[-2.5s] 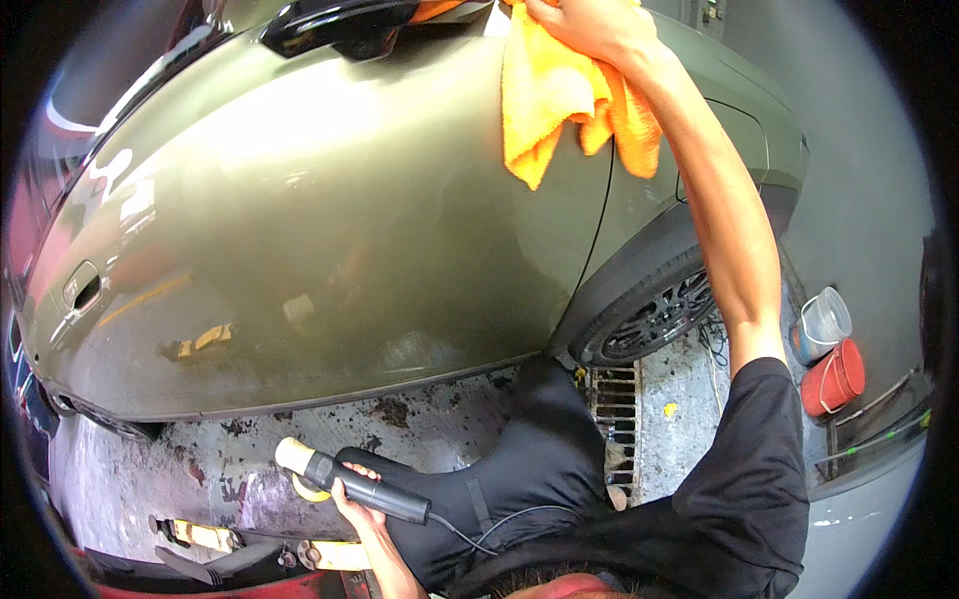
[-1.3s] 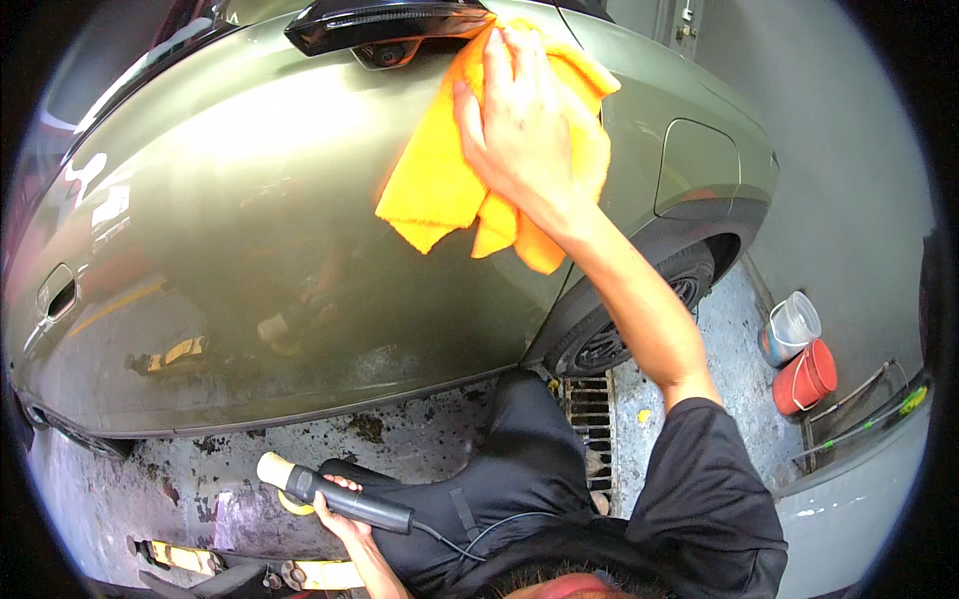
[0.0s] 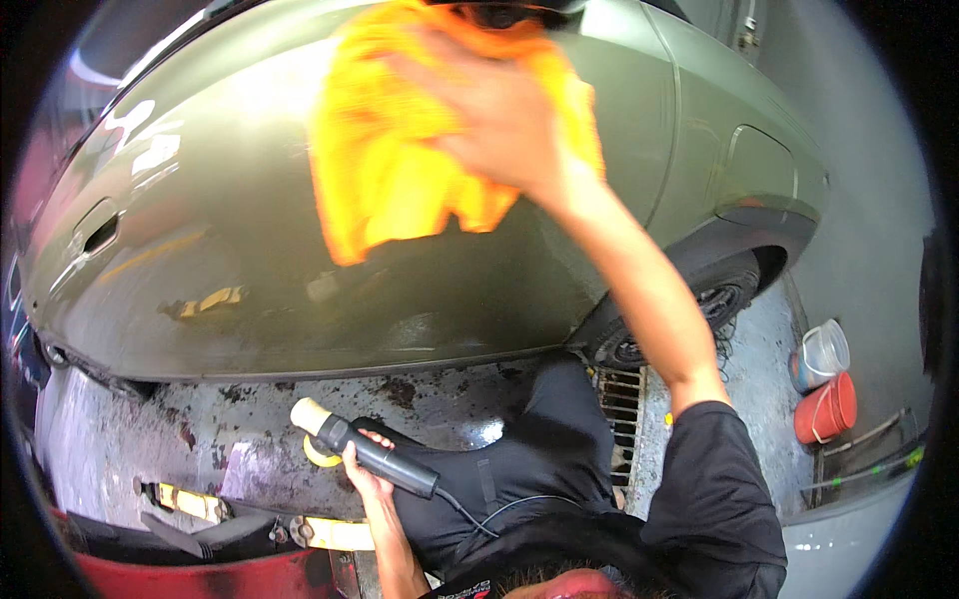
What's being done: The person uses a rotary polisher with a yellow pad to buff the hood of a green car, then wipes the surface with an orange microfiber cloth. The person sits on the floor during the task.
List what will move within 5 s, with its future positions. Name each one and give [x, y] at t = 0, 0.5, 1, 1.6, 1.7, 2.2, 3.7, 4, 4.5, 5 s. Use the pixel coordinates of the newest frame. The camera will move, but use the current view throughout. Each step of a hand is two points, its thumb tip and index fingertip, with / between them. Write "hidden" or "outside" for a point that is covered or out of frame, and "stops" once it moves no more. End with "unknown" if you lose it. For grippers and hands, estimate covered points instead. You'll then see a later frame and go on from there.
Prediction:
orange microfiber cloth: [427, 135] [398, 133] [481, 134] [381, 122] [357, 128] [361, 121] [433, 109] [468, 108] [513, 130] [461, 120]
right hand: [431, 137]/[398, 63] [351, 131]/[342, 64] [466, 120]/[452, 60] [353, 121]/[344, 57] [326, 121]/[314, 60] [311, 132]/[302, 66] [347, 112]/[350, 58] [390, 93]/[401, 39] [462, 110]/[475, 62] [392, 90]/[415, 38]

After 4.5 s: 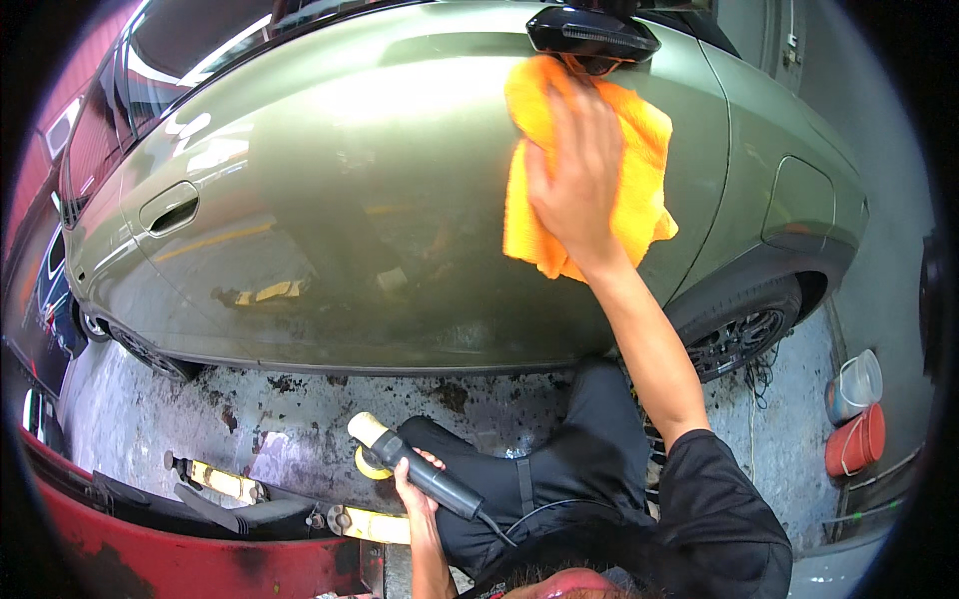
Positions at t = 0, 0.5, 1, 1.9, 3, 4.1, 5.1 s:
orange microfiber cloth: [587, 165] [534, 150] [611, 168] [502, 171] [756, 303] [722, 228] [692, 413]
rotary polisher with yellow pad: [405, 463] [401, 465] [404, 462] [404, 464] [291, 468] [423, 447] [553, 523]
left hand: [399, 458]/[417, 451] [398, 463]/[415, 455] [400, 462]/[415, 454] [399, 464]/[413, 457] [305, 475]/[293, 457] [413, 455]/[417, 458] [512, 519]/[520, 496]
right hand: [534, 139]/[549, 90] [460, 112]/[483, 58] [562, 127]/[592, 89] [447, 143]/[451, 81] [803, 255]/[813, 225] [763, 207]/[758, 189] [708, 376]/[685, 355]

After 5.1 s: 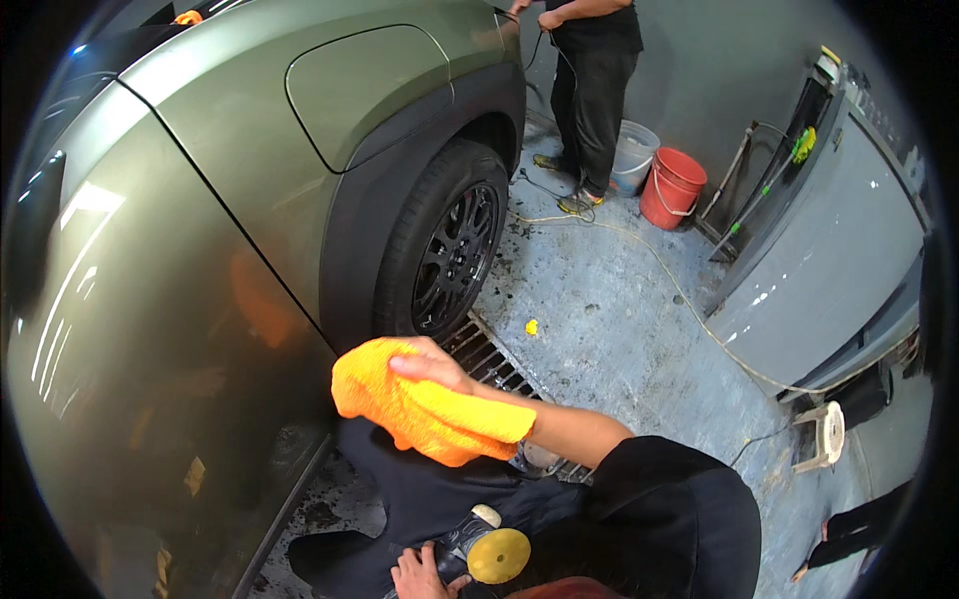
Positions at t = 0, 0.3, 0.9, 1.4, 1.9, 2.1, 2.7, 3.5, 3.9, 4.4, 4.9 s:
orange microfiber cloth: [420, 404] [376, 468] [333, 443] [369, 418] [332, 490] [377, 499] [373, 502] [379, 508] [400, 504] [402, 507] [377, 486]
left hand: [448, 565]/[429, 546] [421, 554]/[402, 537] [257, 504]/[280, 503] [352, 451]/[356, 439] [307, 562]/[286, 550] [355, 578]/[333, 559] [340, 571]/[331, 570] [311, 567]/[300, 549] [354, 594]/[333, 543] outside/[348, 570] [292, 526]/[293, 526]
right hand: [393, 362]/[357, 363] [345, 473]/[321, 475] [334, 382]/[326, 377] [381, 390]/[337, 368] [461, 453]/[437, 451] [462, 457]/[446, 443] [459, 454]/[460, 443] [516, 490]/[486, 459] [542, 475]/[511, 470] [544, 477]/[515, 472] [424, 378]/[429, 385]

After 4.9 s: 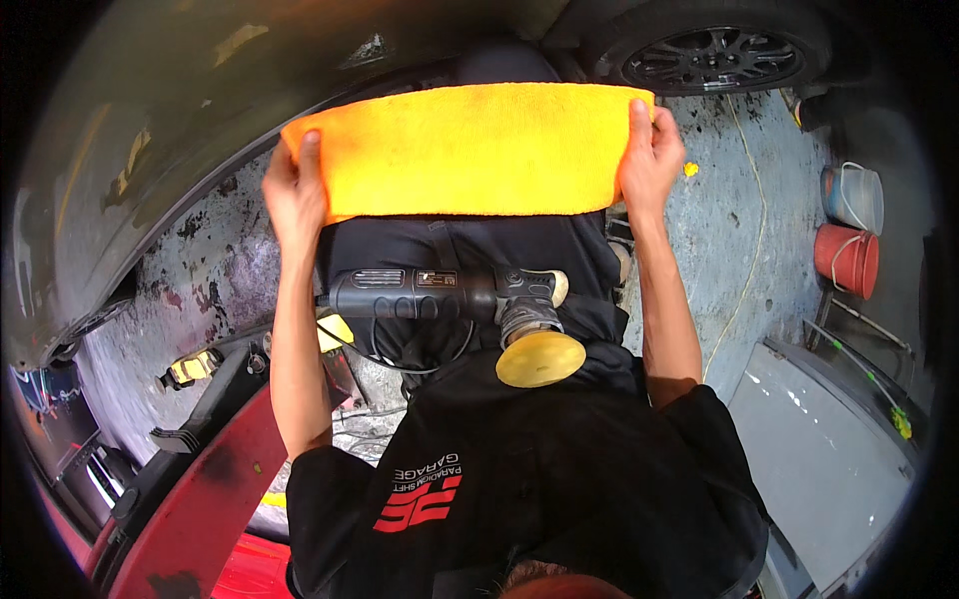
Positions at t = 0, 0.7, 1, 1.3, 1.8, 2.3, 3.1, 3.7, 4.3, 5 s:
orange microfiber cloth: [468, 153] [480, 114] [235, 300] [360, 193] [351, 176] [427, 162] hidden hidden hidden hidden
left hand: [310, 134]/[312, 136] [428, 112]/[441, 122] [342, 175]/[400, 148] [335, 182]/[382, 151] [322, 211]/[311, 178] [375, 141]/[398, 106] [448, 204]/[431, 174] [462, 233]/[444, 201] [464, 246]/[449, 205] [466, 244]/[449, 202]
right hand: [637, 105]/[626, 116] [455, 70]/[452, 59] [216, 282]/[223, 244] [346, 108]/[368, 102] [371, 96]/[383, 66] [446, 182]/[392, 130] unknown

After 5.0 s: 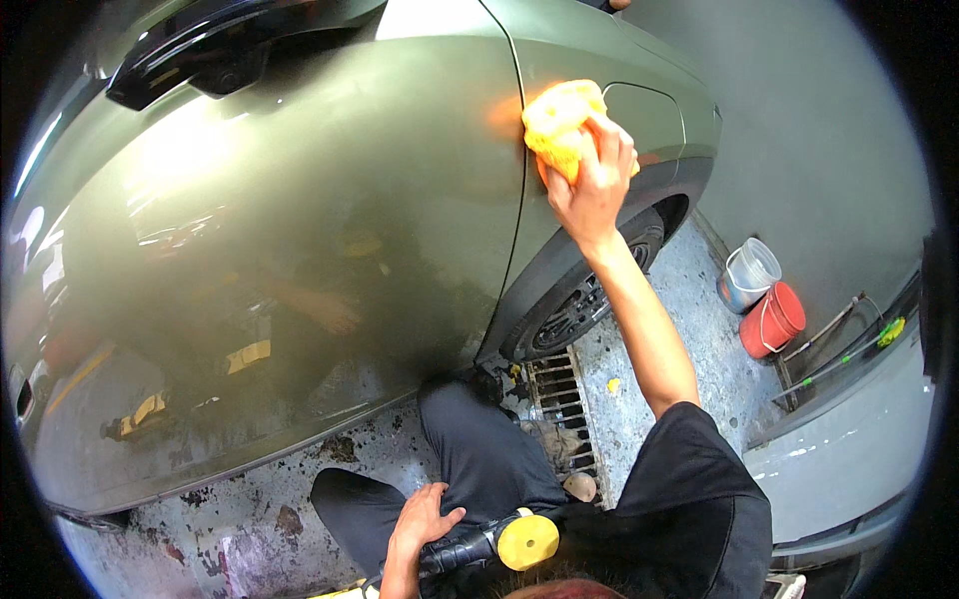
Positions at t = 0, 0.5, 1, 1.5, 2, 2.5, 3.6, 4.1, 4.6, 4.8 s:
orange microfiber cloth: [569, 127] [552, 95] [533, 53] [486, 6] [598, 37] [546, 49] [492, 22] [615, 9] [545, 6] [610, 30]
left hand: [462, 511]/[441, 487] [460, 509]/[440, 485] [460, 508]/[440, 486] [458, 505]/[439, 484] [466, 511]/[444, 483] [471, 522]/[447, 492] [425, 476]/[412, 464] [423, 470]/[410, 458] [426, 469]/[414, 454] [430, 476]/[420, 461]
right hand: [543, 155]/[568, 119] [534, 130]/[549, 91] [508, 89]/[522, 43] [455, 25]/outside outside [495, 4]/outside [496, 21]/outside [600, 4]/[616, 7] [528, 3]/outside outside

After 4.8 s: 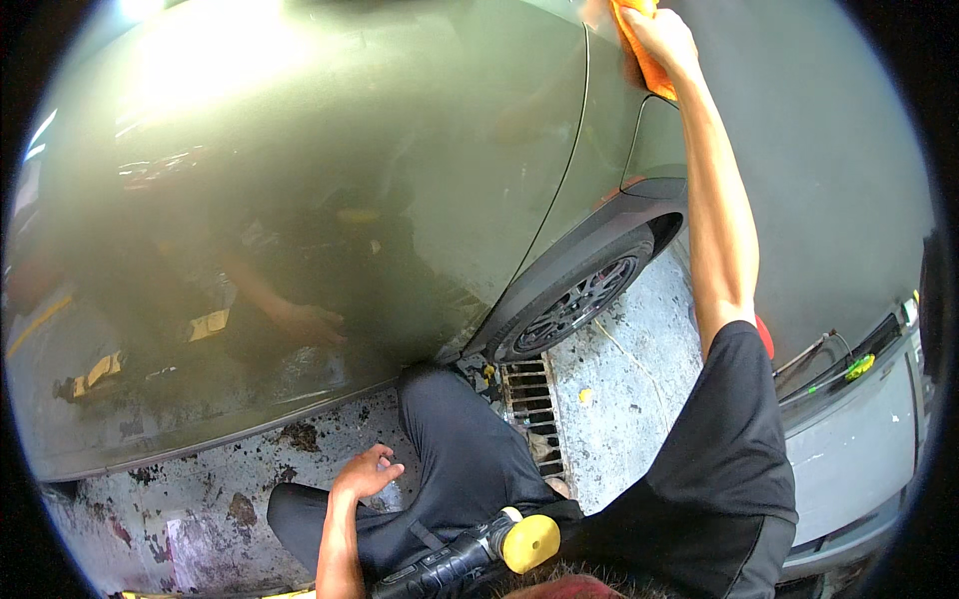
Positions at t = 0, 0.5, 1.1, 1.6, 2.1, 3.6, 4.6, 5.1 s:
orange microfiber cloth: [641, 42] [592, 4] [629, 12] [641, 16] [624, 17] outside outside outside
left hand: [401, 471]/[387, 455] [396, 465]/[382, 451] [394, 473]/[378, 458] [395, 472]/[380, 457] [395, 467]/[379, 452] [392, 463]/[379, 451] [369, 472]/[356, 464] [369, 474]/[354, 466]
right hand: outside/[649, 17] [595, 17]/outside [620, 23]/[614, 9] [628, 20]/[634, 12] [616, 23]/[614, 11] [501, 2]/outside outside outside

